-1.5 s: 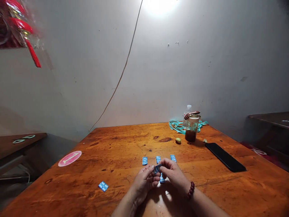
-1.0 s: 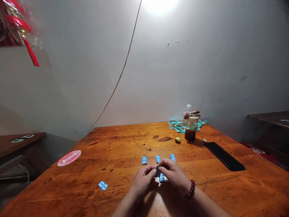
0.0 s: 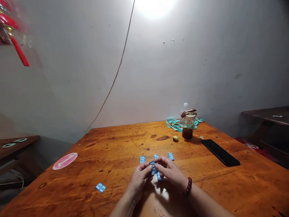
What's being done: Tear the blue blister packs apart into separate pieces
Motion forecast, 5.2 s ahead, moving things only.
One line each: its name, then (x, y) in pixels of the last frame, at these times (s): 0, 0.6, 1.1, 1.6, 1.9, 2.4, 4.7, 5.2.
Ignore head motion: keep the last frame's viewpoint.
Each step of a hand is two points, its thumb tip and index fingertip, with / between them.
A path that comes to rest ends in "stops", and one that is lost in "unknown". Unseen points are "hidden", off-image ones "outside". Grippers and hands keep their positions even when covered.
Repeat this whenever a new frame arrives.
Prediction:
small blue blister pack: (153, 167) (151, 164) (152, 165) (157, 170) (174, 163) (175, 169) hidden hidden
left hand: (153, 166)/(152, 167) (151, 164)/(150, 164) (153, 165)/(151, 166) (158, 170)/(157, 175) (151, 163)/(151, 163) (147, 162)/(148, 161) unknown
right hand: (155, 166)/(154, 164) (154, 168)/(151, 170) (155, 168)/(154, 174) (159, 167)/(158, 170) (176, 165)/(176, 166) (179, 168)/(177, 169) (172, 155)/(174, 160) (171, 155)/(173, 159)

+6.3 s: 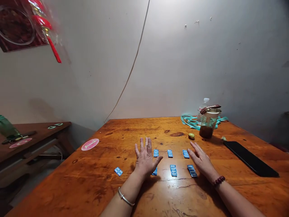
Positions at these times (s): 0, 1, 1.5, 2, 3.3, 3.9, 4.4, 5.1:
left hand: (161, 156)/(150, 138) (164, 161)/(156, 149) (171, 165)/(171, 155) (171, 164)/(175, 162) (163, 164)/(165, 156) (164, 169)/(165, 163) unknown
right hand: (189, 150)/(190, 143) (177, 162)/(180, 152) (175, 160)/(170, 154) (177, 161)/(171, 164) (179, 172)/(176, 165) (174, 175)/(170, 166) (180, 162)/(177, 162) (179, 162)/(177, 165)

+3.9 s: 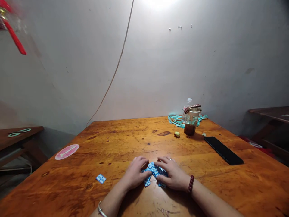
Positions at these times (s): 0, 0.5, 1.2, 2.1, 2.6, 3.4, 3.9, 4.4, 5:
pile of blue blister pieces: (154, 172) (163, 175) (161, 176) (161, 176) (161, 176) (161, 175) (169, 178) (151, 178) (161, 184)
right hand: (159, 176)/(156, 167) (165, 162)/(163, 162) (165, 162)/(163, 165) (165, 161)/(163, 165) (165, 161)/(163, 165) (167, 159)/(164, 156) outside (147, 176)/(142, 160) (160, 166)/(159, 168)

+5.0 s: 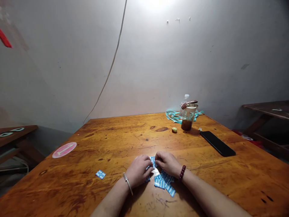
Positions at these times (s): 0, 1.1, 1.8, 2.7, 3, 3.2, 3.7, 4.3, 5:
pile of blue blister pieces: (159, 177) (154, 170) (153, 177) (152, 177) (151, 179) (153, 177) (152, 177) (153, 177) (156, 170)
left hand: (154, 169)/(154, 170) (147, 159)/(149, 157) (150, 165)/(151, 165) (142, 159)/(144, 157) (147, 165)/(150, 161) (141, 161)/(144, 159) (142, 160)/(143, 160) (145, 156)/(146, 158) (149, 167)/(152, 159)
right hand: (158, 160)/(157, 162) (165, 156)/(159, 151) (159, 168)/(153, 166) (160, 164)/(159, 166) (155, 169)/(151, 164) (159, 158)/(160, 163) (160, 159)/(156, 153) (160, 157)/(157, 157) (161, 155)/(158, 152)

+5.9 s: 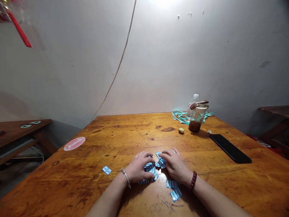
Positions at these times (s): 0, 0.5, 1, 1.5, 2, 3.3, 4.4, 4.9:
pile of blue blister pieces: (158, 171) (158, 172) (159, 176) (157, 179) (161, 179) (161, 177) (157, 176) (154, 176)
small blue blister pack: hidden hidden hidden hidden (159, 157) (152, 155) (144, 149) (141, 146)
left hand: (155, 178)/(157, 165) (153, 160)/(153, 162) (151, 162)/(152, 164) (154, 164)/(157, 165) (157, 164)/(158, 161) (153, 154)/(152, 158) (144, 148)/(145, 150) (142, 147)/(142, 148)
right hand: (168, 161)/(159, 157) (165, 159)/(164, 161) (166, 159)/(167, 163) (162, 172)/(157, 167) (163, 157)/(164, 158) (167, 160)/(168, 161) (164, 172)/(161, 166) (153, 195)/(146, 184)

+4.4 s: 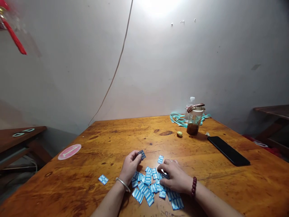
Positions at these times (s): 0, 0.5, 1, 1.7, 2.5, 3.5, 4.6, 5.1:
pile of blue blister pieces: (155, 184) (151, 186) (162, 190) (162, 188) (162, 188) (162, 188) (162, 188) (162, 181)
small blue blister pack: (142, 155) (139, 152) (133, 151) (137, 151) (152, 163) (152, 164) (150, 163) (137, 153)
left hand: (142, 154)/(143, 156) (140, 153)/(140, 154) (133, 150)/(134, 149) (137, 152)/(138, 152) (152, 161)/(154, 164) (152, 162)/(152, 169) (148, 159)/(148, 162) (137, 151)/(138, 153)
right hand: (162, 179)/(159, 173) (152, 205)/(144, 194) (152, 175)/(149, 174) (149, 170)/(146, 171) (155, 164)/(157, 167) (152, 165)/(154, 166) (155, 161)/(153, 165) (146, 191)/(149, 195)

